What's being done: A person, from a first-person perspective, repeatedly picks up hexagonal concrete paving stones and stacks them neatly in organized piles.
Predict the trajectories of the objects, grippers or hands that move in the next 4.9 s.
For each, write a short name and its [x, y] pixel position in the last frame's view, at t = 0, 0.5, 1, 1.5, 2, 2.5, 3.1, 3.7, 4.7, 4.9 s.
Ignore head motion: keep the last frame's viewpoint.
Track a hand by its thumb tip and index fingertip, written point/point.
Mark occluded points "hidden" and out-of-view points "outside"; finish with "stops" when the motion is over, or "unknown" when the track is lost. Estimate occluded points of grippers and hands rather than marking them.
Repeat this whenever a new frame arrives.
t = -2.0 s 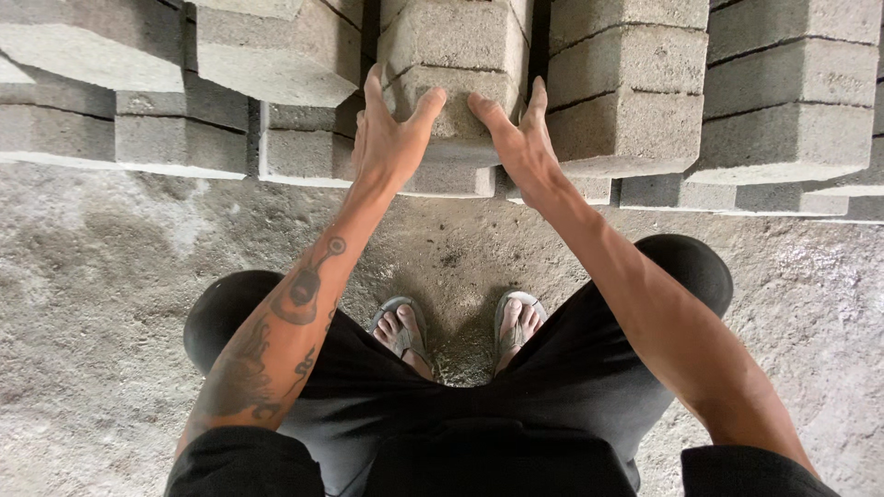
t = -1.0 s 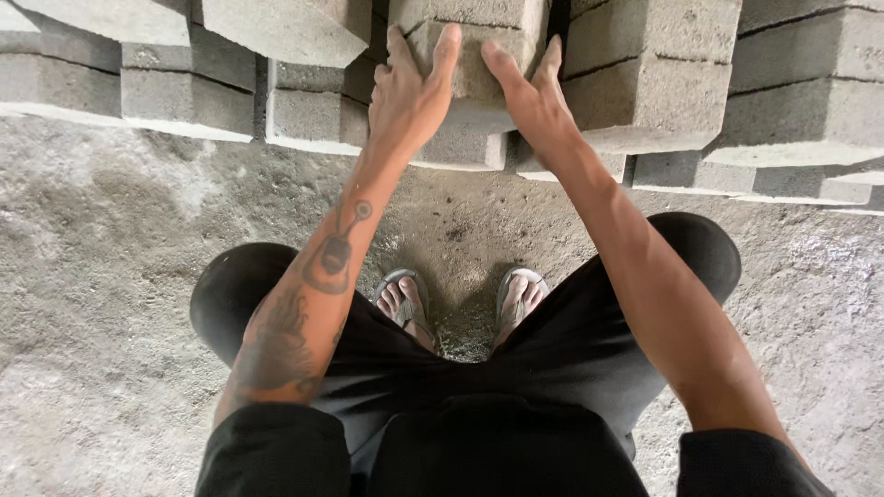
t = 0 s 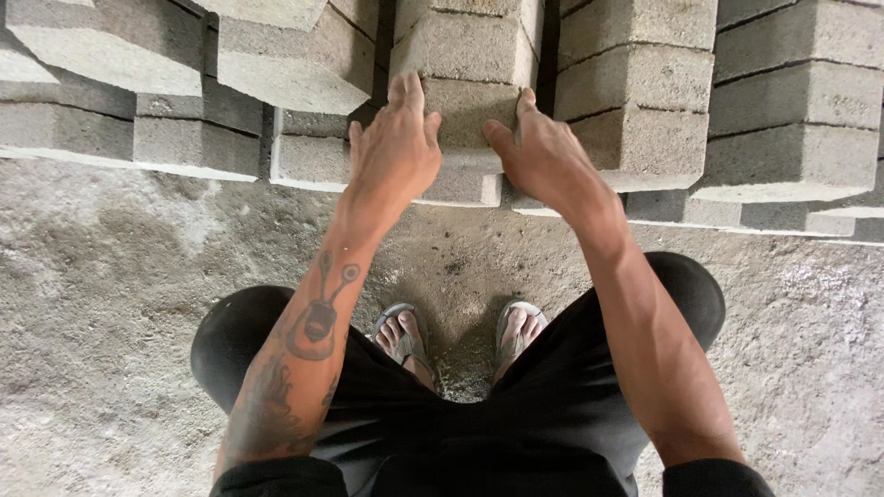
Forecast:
left hand: [436, 111]/[410, 75] [443, 43]/[391, 58] [444, 48]/[390, 57] [433, 43]/[389, 54] [424, 51]/[395, 45] [436, 66]/[405, 47] [480, 105]/[451, 65] [476, 70]/[454, 76] [160, 135]/[159, 90] [94, 104]/[111, 63]
right hand: [486, 115]/[529, 87] [495, 50]/[540, 54] [506, 50]/[533, 57] [507, 44]/[536, 59] [523, 52]/[535, 58] [494, 101]/[506, 73] [525, 103]/[534, 75] [516, 70]/[505, 95] [276, 140]/[292, 94] [221, 134]/[260, 88]

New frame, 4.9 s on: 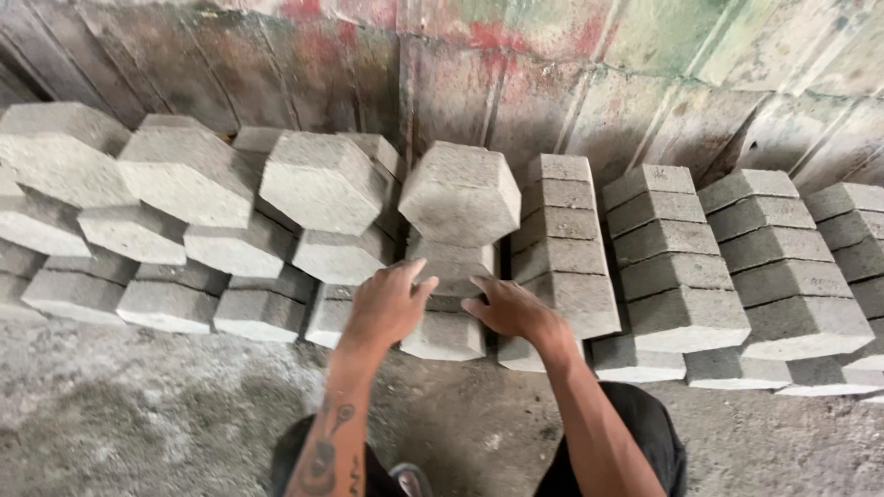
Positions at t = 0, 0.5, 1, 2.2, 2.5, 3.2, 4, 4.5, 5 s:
gray hexagonal concrete paver: [460, 193] [460, 193] [460, 193] [460, 193] [460, 193] [466, 202] [463, 267] [460, 289] [453, 294]
left hand: [436, 282]/[426, 265] [428, 231]/[428, 229] [419, 210]/[400, 211] [427, 249]/[429, 265] [434, 204]/[402, 203] [442, 180]/[410, 178] [448, 266]/[404, 229] [444, 276]/[404, 252] [447, 275]/[419, 273]
right hand: [466, 301]/[473, 278] [472, 276]/[490, 256] [509, 217]/[520, 208] [503, 273]/[496, 283] [521, 216]/[535, 210] [494, 190]/[529, 189] [495, 276]/[523, 231] [482, 270]/[512, 244] [469, 277]/[506, 269]

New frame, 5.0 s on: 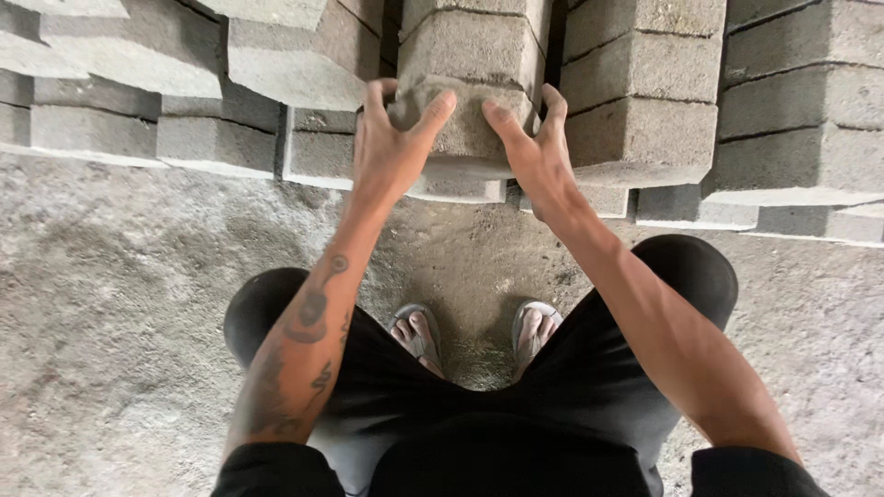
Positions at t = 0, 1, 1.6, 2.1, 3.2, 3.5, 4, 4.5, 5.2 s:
gray hexagonal concrete paver: [463, 124] [467, 118] [467, 118] [468, 122] [467, 121] [468, 121] [436, 121] stops
left hand: [452, 100]/[409, 92] [448, 87]/[404, 73] [448, 81]/[403, 73] [434, 84]/[400, 78] [438, 83]/[403, 79] [441, 92]/[414, 77] [436, 50]/[419, 21] [359, 147]/[377, 135] [227, 162]/[260, 145]
right hand: [489, 105]/[548, 85] [486, 99]/[556, 76] [499, 110]/[530, 88] [491, 94]/[552, 101] [491, 97]/[541, 91] [495, 105]/[534, 91] [546, 86]/[549, 56] [461, 107]/[440, 78] [401, 91]/[404, 63]

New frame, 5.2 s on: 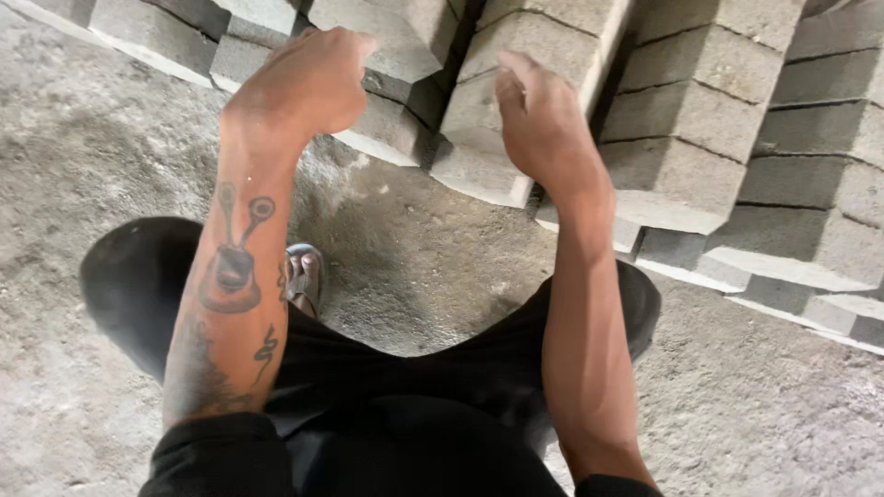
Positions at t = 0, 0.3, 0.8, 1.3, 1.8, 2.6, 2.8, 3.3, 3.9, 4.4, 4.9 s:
left hand: [318, 94]/[347, 88] [274, 76]/[297, 73] [216, 23]/[253, 12] [251, 38]/[282, 17] [241, 67]/[276, 65] [362, 107]/[347, 95] [361, 105]/[360, 113] [365, 103]/[354, 106] [366, 98]/[343, 96] stops
right hand: [497, 71]/[499, 49] [407, 74]/[409, 48] [357, 97]/[377, 83] [343, 108]/[357, 97] [313, 121]/[355, 74] [371, 103]/[412, 138] [364, 95]/[426, 129] [366, 96]/[420, 129] [373, 104]/[429, 132] stops

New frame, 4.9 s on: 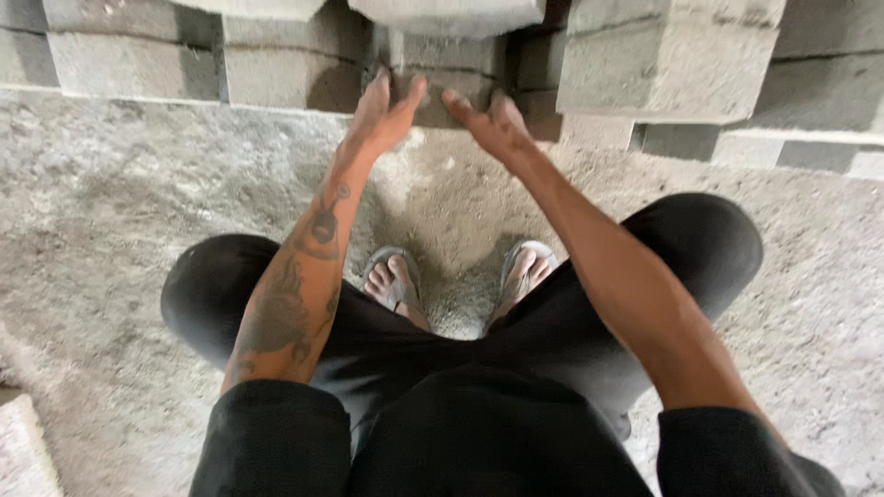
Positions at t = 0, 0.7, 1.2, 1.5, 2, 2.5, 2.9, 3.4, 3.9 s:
gray hexagonal concrete paver: hidden hidden hidden hidden outside outside outside outside [452, 92]
left hand: [422, 75]/[380, 68] [427, 77]/[389, 73] [391, 126]/[393, 59] [378, 50]/[377, 77] outside outside unknown
right hand: [445, 90]/[493, 88] [443, 75]/[475, 85] [479, 130]/[471, 147] [508, 96]/[521, 126] outside outside outside [501, 0]/outside [506, 132]/outside

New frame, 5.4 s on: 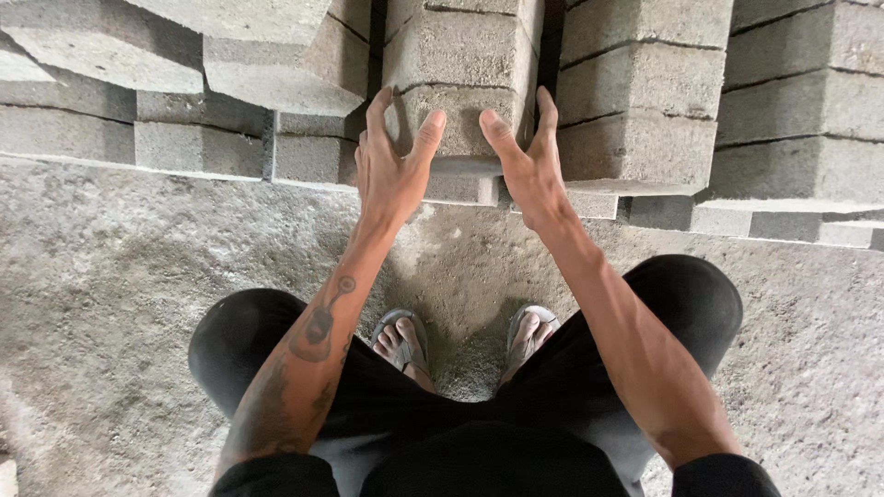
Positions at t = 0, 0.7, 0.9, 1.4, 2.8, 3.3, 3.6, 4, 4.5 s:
gray hexagonal concrete paver: [459, 127] [456, 125] [458, 127] [461, 129] [461, 127] [463, 127] [475, 144] stops
left hand: [438, 117]/[391, 88] [443, 114]/[383, 86] [440, 103]/[380, 89] [431, 90]/[378, 68] [433, 87]/[399, 56] [431, 99]/[398, 66] [436, 110]/[405, 69] [393, 147]/[390, 122] [399, 171]/[424, 130]
right hand: [489, 116]/[545, 88] [482, 115]/[553, 103] [485, 109]/[550, 103] [494, 109]/[544, 83] [488, 109]/[527, 84] [495, 129]/[526, 96] [531, 119]/[549, 93] [515, 133]/[514, 102] [494, 113]/[469, 82]

